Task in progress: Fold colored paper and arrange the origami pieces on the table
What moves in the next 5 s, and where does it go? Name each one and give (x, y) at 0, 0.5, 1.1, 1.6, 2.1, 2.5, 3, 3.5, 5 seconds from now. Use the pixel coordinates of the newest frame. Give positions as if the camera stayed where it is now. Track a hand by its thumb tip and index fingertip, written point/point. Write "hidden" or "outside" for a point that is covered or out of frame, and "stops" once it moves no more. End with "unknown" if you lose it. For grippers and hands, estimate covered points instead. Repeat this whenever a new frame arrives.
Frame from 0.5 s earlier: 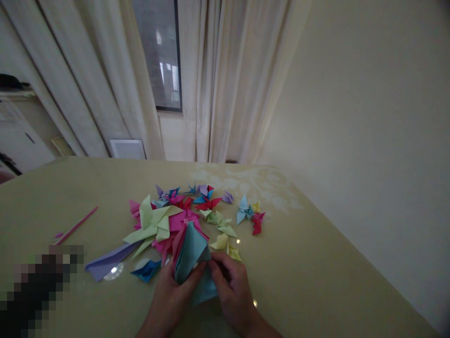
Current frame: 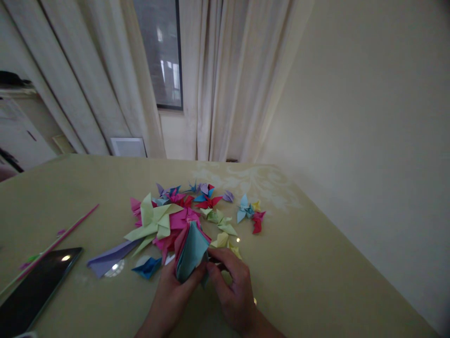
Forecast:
stack of folded pink and teal papers: (191, 251) (196, 253) (199, 255) (196, 253) (196, 254) (196, 252) (197, 254) (195, 251) (195, 239)
light blue paper plane: (206, 275) hidden hidden hidden hidden hidden hidden (216, 265) (224, 248)
left hand: (207, 262)/(203, 259) (213, 268)/(209, 259) (213, 269)/(208, 254) (210, 267)/(207, 262) (212, 267)/(208, 256) (211, 266)/(209, 260) (212, 264)/(210, 252) (207, 263)/(201, 252) (187, 252)/(191, 240)
right hand: (209, 265)/(204, 252) (210, 261)/(209, 254) (214, 259)/(212, 253) (211, 264)/(210, 256) (212, 263)/(211, 252) (213, 263)/(211, 253) (212, 262)/(211, 256) (219, 252)/(213, 257) (222, 241)/(216, 225)

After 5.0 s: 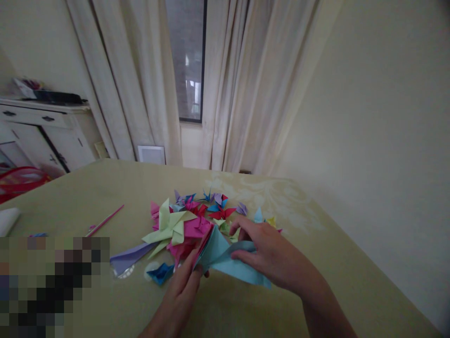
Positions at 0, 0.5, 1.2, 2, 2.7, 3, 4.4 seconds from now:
stack of folded pink and teal papers: (207, 250) (212, 254) (212, 259) (213, 268) (198, 313) (199, 245) (226, 275)
light blue paper plane: (238, 263) (229, 257) (219, 265) (219, 272) hidden hidden hidden
lavender paper plane: (129, 258) (129, 258) (129, 258) (129, 258) (127, 248) (233, 210) (231, 276)
left hand: (199, 262)/(202, 250) (203, 268)/(207, 259) (209, 266)/(217, 259) (209, 262)/(220, 268) (201, 276)/(194, 292) (192, 256)/(200, 245) (218, 289)/(225, 277)
right hand: (236, 255)/(230, 237) (226, 252)/(224, 224) (220, 242)/(211, 232) (208, 250)/(206, 251) (136, 237)/(140, 241) (231, 211)/(228, 213) (234, 268)/(237, 256)

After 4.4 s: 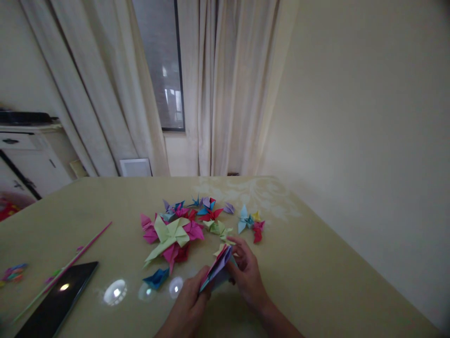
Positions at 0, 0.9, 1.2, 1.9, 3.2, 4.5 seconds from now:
stack of folded pink and teal papers: (217, 269) (227, 281) (228, 274) (226, 280) (224, 274) (225, 295)
lavender paper plane: (222, 269) (230, 277) (225, 279) hidden hidden hidden
small red origami piece: (257, 236) (257, 236) (257, 236) (257, 236) (257, 236) (271, 235)
left hand: (211, 282)/(218, 272) (219, 291)/(228, 284) (214, 273)/(215, 276) (211, 281)/(214, 272) (214, 284)/(218, 293) (214, 293)/(211, 293)
right hand: (223, 259)/(226, 250) (224, 282)/(225, 272) (228, 270)/(232, 267) (222, 280)/(222, 269) (228, 274)/(221, 262) (266, 234)/(264, 232)

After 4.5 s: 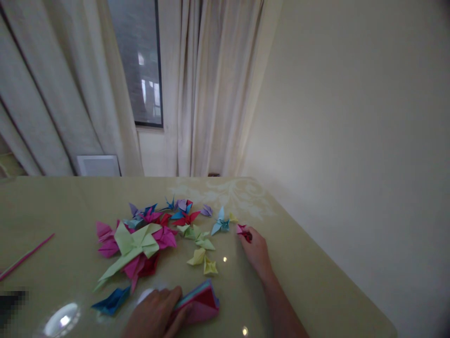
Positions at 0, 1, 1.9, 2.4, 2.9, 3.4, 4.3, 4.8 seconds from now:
stack of folded pink and teal papers: (199, 303) (186, 308) stops
small red origami piece: (247, 236) (276, 240) (279, 257) stops
small yellow origami piece: (198, 257) (214, 263) (257, 243) (278, 244) stops
tiny bright yellow origami piece: (233, 219) (233, 219) (233, 219) (242, 220) (259, 219) (273, 228) stops
light green paper crane: (205, 241) (205, 241) (221, 243) (221, 231) (239, 222) stops
lavender paper crane: (207, 211) (207, 211) (207, 211) (207, 211) (211, 211) (216, 211) stops
red paper crane: (187, 219) (187, 219) (187, 219) (187, 219) (187, 219) (191, 219) (199, 219) (217, 217)
left hand: (185, 305)/(183, 305) (205, 268)/(212, 261) (213, 248)/(214, 241) (208, 237)/(210, 230) (218, 220)/(220, 202) (214, 215)/(216, 207) (195, 224)/(197, 216) (197, 207)/(196, 199)
right hand: (243, 235)/(241, 233) (273, 235)/(269, 231) (253, 243)/(247, 238) (228, 233)/(228, 228) (260, 233)/(256, 224) (254, 233)/(251, 220) (228, 246)/(224, 243) (251, 238)/(245, 231)

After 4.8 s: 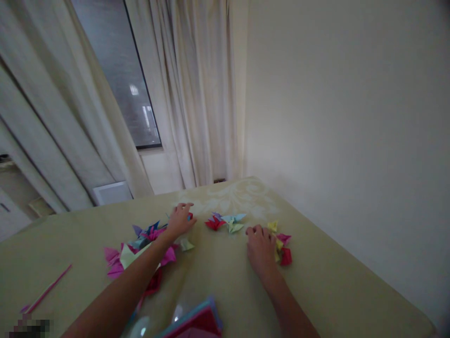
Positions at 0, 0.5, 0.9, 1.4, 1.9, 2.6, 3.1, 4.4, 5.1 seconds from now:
blue paper crane: hidden (184, 228) (203, 209) (223, 220) (223, 220) (223, 220) (223, 220) (223, 220) hidden
tiny dark red origami piece: (191, 216) (197, 217) (197, 217) (198, 218) (217, 228) (257, 227) hidden (253, 230) (253, 230)
small pale green origami piece: (186, 244) (186, 244) (186, 244) (186, 244) (193, 243) (205, 242) (238, 232) (253, 236) (253, 236)
bright blue paper crane: (172, 219) (172, 219) (172, 219) (172, 219) (172, 219) (172, 219) (172, 219) (203, 231) (219, 238)
left hand: (197, 216)/(196, 209) (189, 216)/(186, 220) (200, 203)/(200, 204) (203, 223)/(202, 218) (216, 229)/(219, 229) (200, 249)/(208, 240) (198, 232)/(203, 218) (201, 237)/(210, 212) (164, 266)/(169, 249)
right hand: (254, 240)/(248, 234) (232, 241)/(230, 236) (224, 246)/(220, 241) (219, 249)/(218, 246) (223, 239)/(225, 222) (246, 225)/(248, 221) (235, 232)/(237, 228) (218, 244)/(219, 235) (228, 244)/(223, 237)

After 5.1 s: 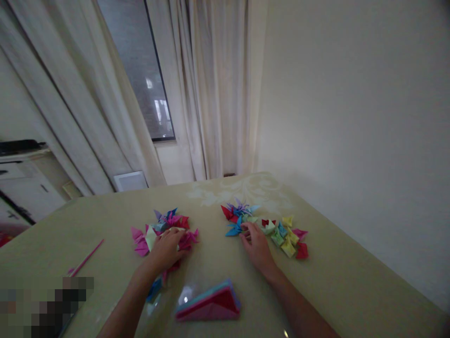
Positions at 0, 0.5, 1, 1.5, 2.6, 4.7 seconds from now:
magenta paper pinwheel: hidden hidden (181, 244) (181, 244) (169, 211) (211, 242)
magenta paper crane: (189, 238) (202, 234) (216, 227) (221, 246) (242, 233) (247, 221)
left hand: (183, 249)/(187, 235) (189, 235)/(195, 238) (209, 249)/(218, 234) unknown
right hand: (243, 234)/(238, 227) (228, 243)/(226, 231) (222, 256)/(218, 236) (227, 252)/(220, 241) (238, 232)/(237, 223) (236, 236)/(234, 235)

